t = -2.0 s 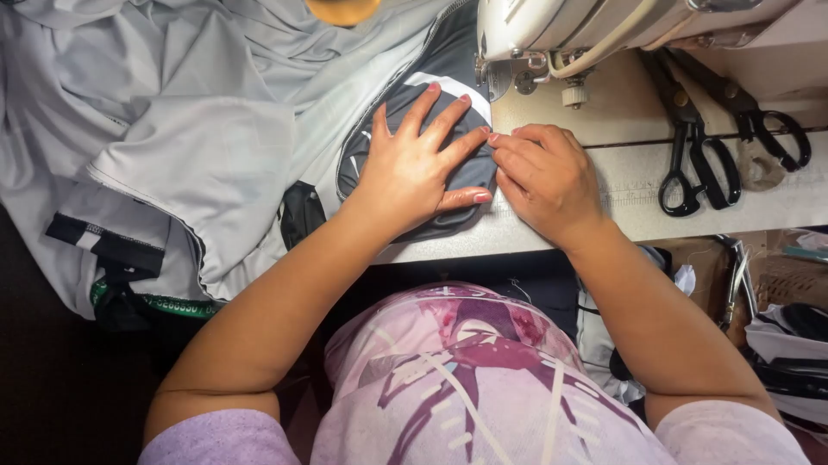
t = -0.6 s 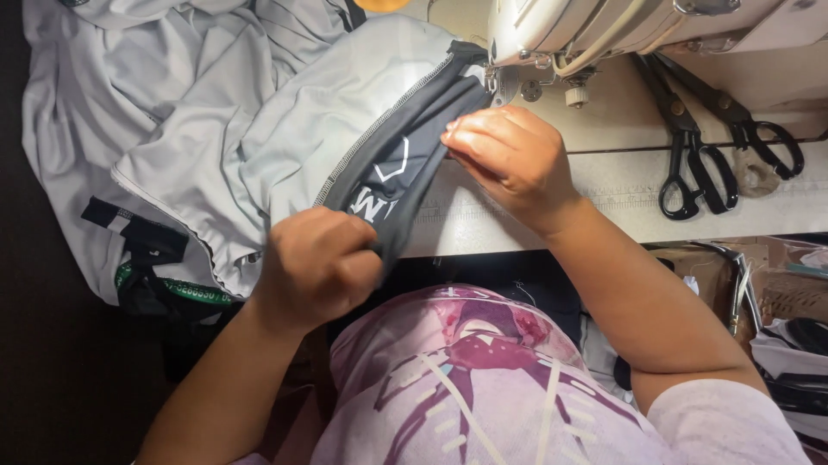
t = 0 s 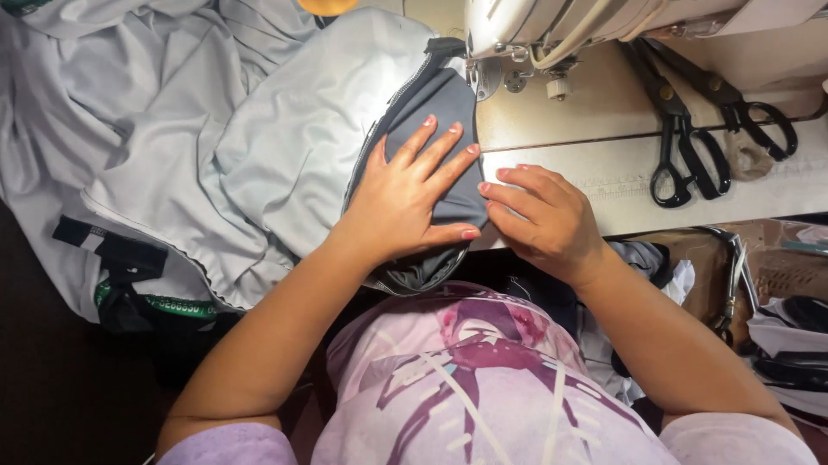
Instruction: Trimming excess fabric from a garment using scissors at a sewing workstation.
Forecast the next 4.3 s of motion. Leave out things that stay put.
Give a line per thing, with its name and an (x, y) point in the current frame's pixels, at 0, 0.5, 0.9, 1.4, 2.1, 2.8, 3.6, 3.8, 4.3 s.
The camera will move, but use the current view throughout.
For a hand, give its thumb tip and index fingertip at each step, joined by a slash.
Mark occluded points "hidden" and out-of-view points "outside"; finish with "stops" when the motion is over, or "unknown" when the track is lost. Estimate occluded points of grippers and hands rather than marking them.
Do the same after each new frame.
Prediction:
light gray and black sports jersey: (246, 145) (250, 142) (242, 144) (239, 143) (214, 149) (241, 138) (241, 140) (239, 139) (230, 145)
left hand: (478, 233)/(474, 148) (496, 215)/(487, 151) (490, 177)/(481, 106) (481, 173)/(478, 108) (389, 203)/(402, 201) (485, 221)/(483, 147) (488, 169)/(478, 108) (488, 167)/(477, 105) (507, 235)/(522, 201)
right hand: (495, 209)/(493, 211) (494, 200)/(496, 200) (489, 157)/(487, 154) (494, 134)/(487, 132) (449, 128)/(442, 117) (503, 188)/(496, 193) (514, 144)/(501, 153) (512, 133)/(498, 145) (475, 131)/(471, 126)

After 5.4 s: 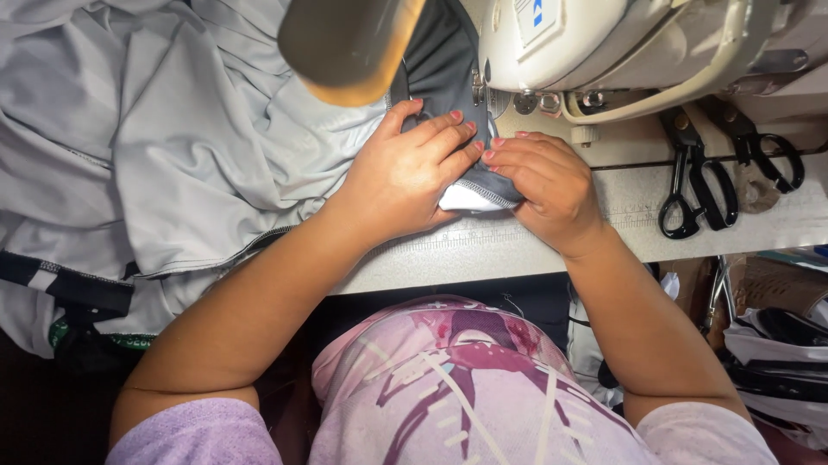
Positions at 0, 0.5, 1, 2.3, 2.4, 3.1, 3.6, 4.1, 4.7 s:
left hand: (473, 201)/(479, 147) (453, 186)/(472, 117) (471, 161)/(475, 155) (464, 179)/(478, 114) (455, 186)/(466, 128) (476, 217)/(478, 138) (481, 217)/(484, 148) (484, 199)/(478, 128) (456, 254)/(428, 217)
right hand: (483, 172)/(496, 178) (524, 145)/(492, 148) (510, 150)/(493, 146) (528, 143)/(489, 130) (516, 135)/(490, 125) (499, 161)/(496, 137) (503, 166)/(507, 164) (496, 152)/(495, 151) (524, 228)/(521, 210)

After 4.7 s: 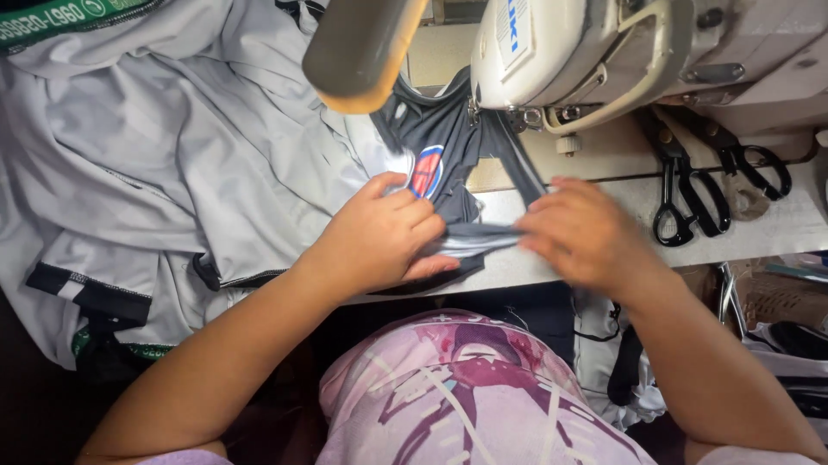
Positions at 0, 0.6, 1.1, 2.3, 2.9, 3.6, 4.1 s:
left hand: (456, 264)/(429, 230) (456, 204)/(467, 172) (456, 205)/(480, 160) (456, 173)/(467, 131) (467, 185)/(461, 136) (444, 276)/(441, 198) (497, 234)/(469, 179)
right hand: (519, 238)/(516, 222) (481, 222)/(483, 215) (497, 188)/(494, 171) (487, 162)/(485, 161) (489, 160)/(483, 140) (503, 242)/(502, 225) (479, 216)/(485, 172)

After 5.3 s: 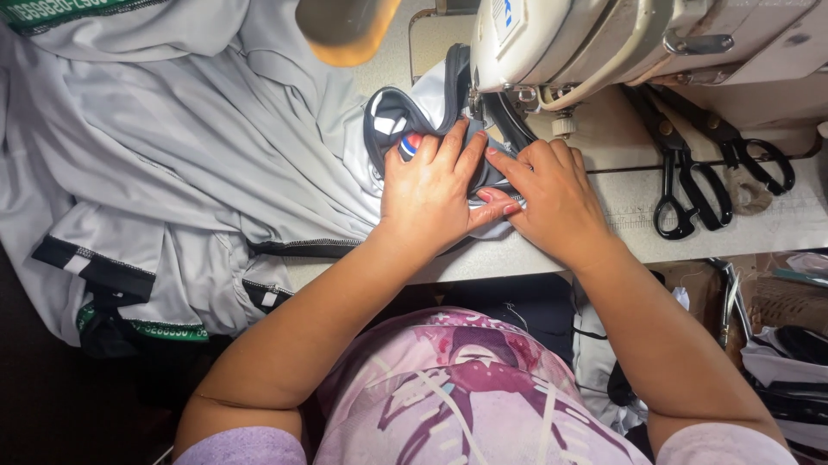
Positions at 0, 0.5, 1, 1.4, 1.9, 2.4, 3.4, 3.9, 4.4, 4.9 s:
left hand: (511, 200)/(480, 134) (512, 189)/(479, 118) (504, 187)/(476, 117) (489, 359)/(474, 300) (417, 213)/(419, 210) (530, 323)/(467, 264) (481, 235)/(479, 166) (480, 215)/(480, 143) (480, 206)/(485, 128) (475, 216)/(479, 151)
right hand: (491, 195)/(490, 157) (489, 179)/(491, 142) (487, 169)/(488, 127) (500, 255)/(460, 216) (525, 270)/(522, 217) (496, 169)/(486, 169) (494, 193)/(499, 190) (488, 170)/(494, 165) (486, 171)/(488, 164) (486, 169)/(489, 160)

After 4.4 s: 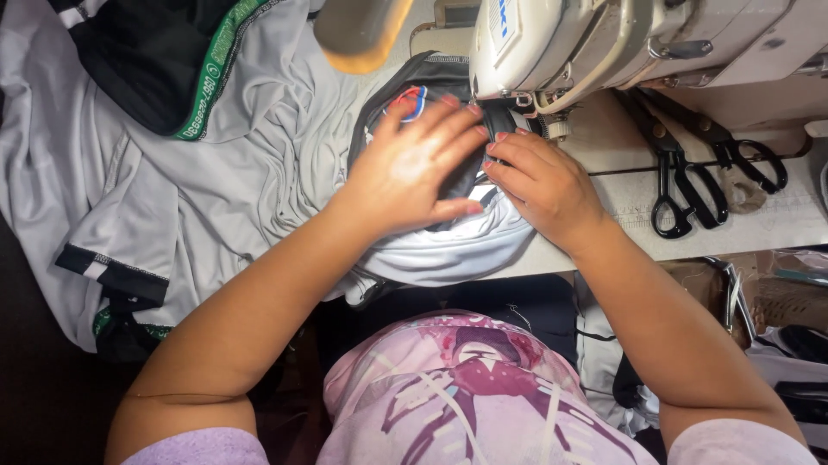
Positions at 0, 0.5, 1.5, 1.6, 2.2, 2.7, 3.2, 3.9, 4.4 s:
left hand: (481, 208)/(484, 133) (477, 218)/(479, 155) (416, 222)/(408, 216) (412, 207)/(412, 192) (429, 228)/(419, 207) (395, 187)/(399, 164) (421, 175)/(437, 160) (487, 243)/(483, 158) (498, 249)/(491, 175)
right hand: (486, 174)/(488, 167) (486, 172)/(489, 163) (468, 194)/(466, 170) (482, 178)/(484, 152) (494, 189)/(493, 168) (514, 178)/(523, 154) (464, 156)/(458, 150) (482, 208)/(483, 203) (493, 213)/(497, 207)

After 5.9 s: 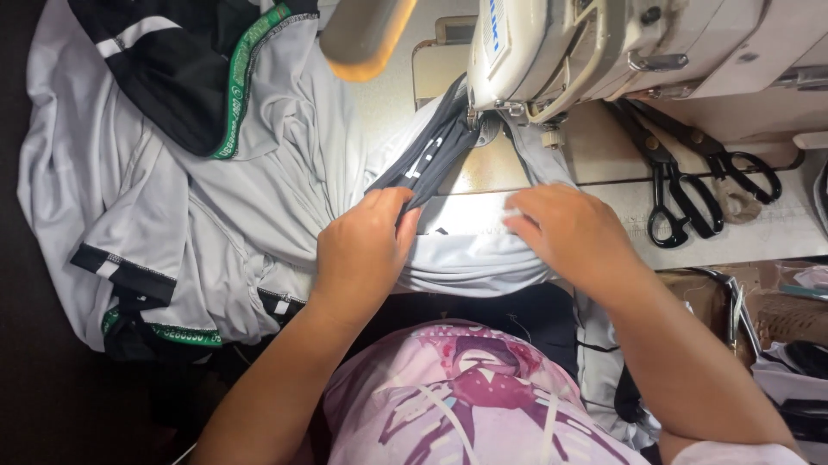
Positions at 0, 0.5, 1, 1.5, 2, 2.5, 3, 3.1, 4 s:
left hand: (412, 213)/(406, 200) (412, 176)/(421, 165) (508, 258)/(497, 185) (491, 259)/(492, 192) (493, 241)/(486, 182) (491, 207)/(483, 150) (461, 266)/(435, 272) (445, 250)/(420, 266) (389, 232)/(392, 214)
right hand: (509, 219)/(515, 212) (454, 165)/(448, 156) (476, 212)/(479, 209) (492, 224)/(496, 217) (490, 208)/(494, 202) (489, 174)/(488, 170) (529, 233)/(537, 232) (537, 270)/(545, 269) (434, 181)/(433, 175)

